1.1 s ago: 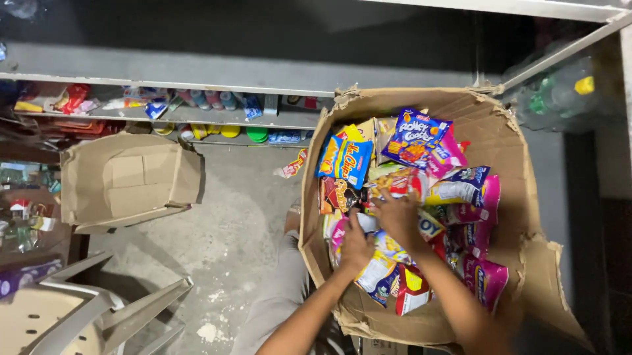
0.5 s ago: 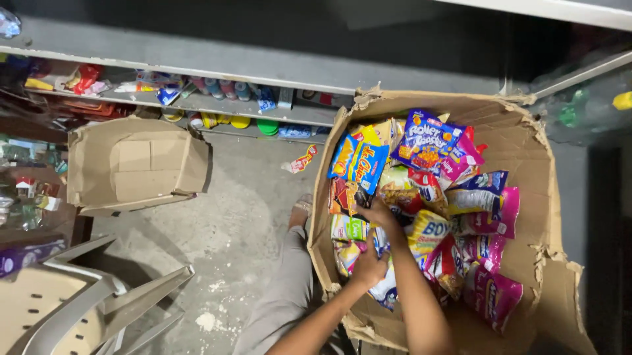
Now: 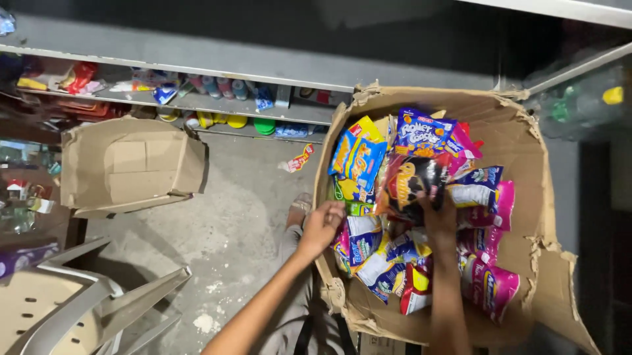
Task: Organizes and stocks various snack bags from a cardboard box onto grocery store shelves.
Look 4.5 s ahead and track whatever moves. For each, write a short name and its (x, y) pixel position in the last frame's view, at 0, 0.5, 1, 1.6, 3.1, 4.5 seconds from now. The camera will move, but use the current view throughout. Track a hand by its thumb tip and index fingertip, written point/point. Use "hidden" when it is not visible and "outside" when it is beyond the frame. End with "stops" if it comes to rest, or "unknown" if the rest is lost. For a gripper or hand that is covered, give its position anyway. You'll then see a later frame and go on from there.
black and red Piattos bag: (413, 184) (341, 252) (290, 220) (302, 229) (304, 219) (293, 203)
dark blue Roller Coaster bag: (423, 136) (423, 136) (423, 136) (397, 143) hidden (345, 159)
yellow Boy Bawang bag: (430, 220) (430, 220) (456, 209) (416, 225) stops
left hand: (339, 215)/(343, 205) (330, 259)/(337, 228) (279, 222)/(277, 210) (289, 229)/(289, 220) (295, 222)/(294, 209) (289, 206)/(290, 195)
right hand: (418, 195)/(422, 194) (393, 217)/(366, 217) (405, 213)/(409, 198) (411, 151)/(420, 143) (381, 198)/(387, 175) (465, 259)/(497, 272)

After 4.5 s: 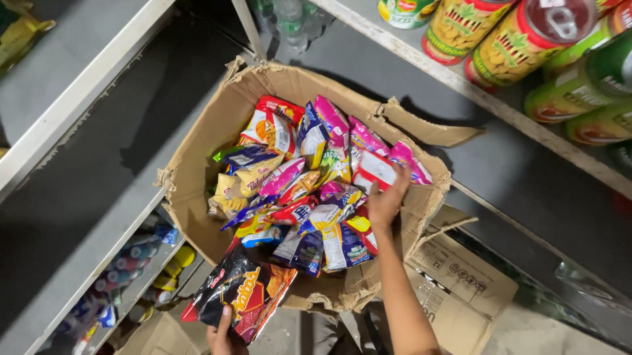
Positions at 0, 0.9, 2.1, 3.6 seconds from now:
black and red Piattos bag: (240, 291) (260, 280) (277, 281) (246, 300)
red and white snack bag: (375, 172) (350, 178) (333, 171) (333, 171)
left hand: (228, 306)/(227, 294) (246, 293)/(247, 280) (261, 293)/(263, 284) (207, 317)/(225, 298)
right hand: (373, 180)/(398, 162) (363, 204)/(390, 190) (346, 242)/(349, 218) (268, 279)/(262, 264)

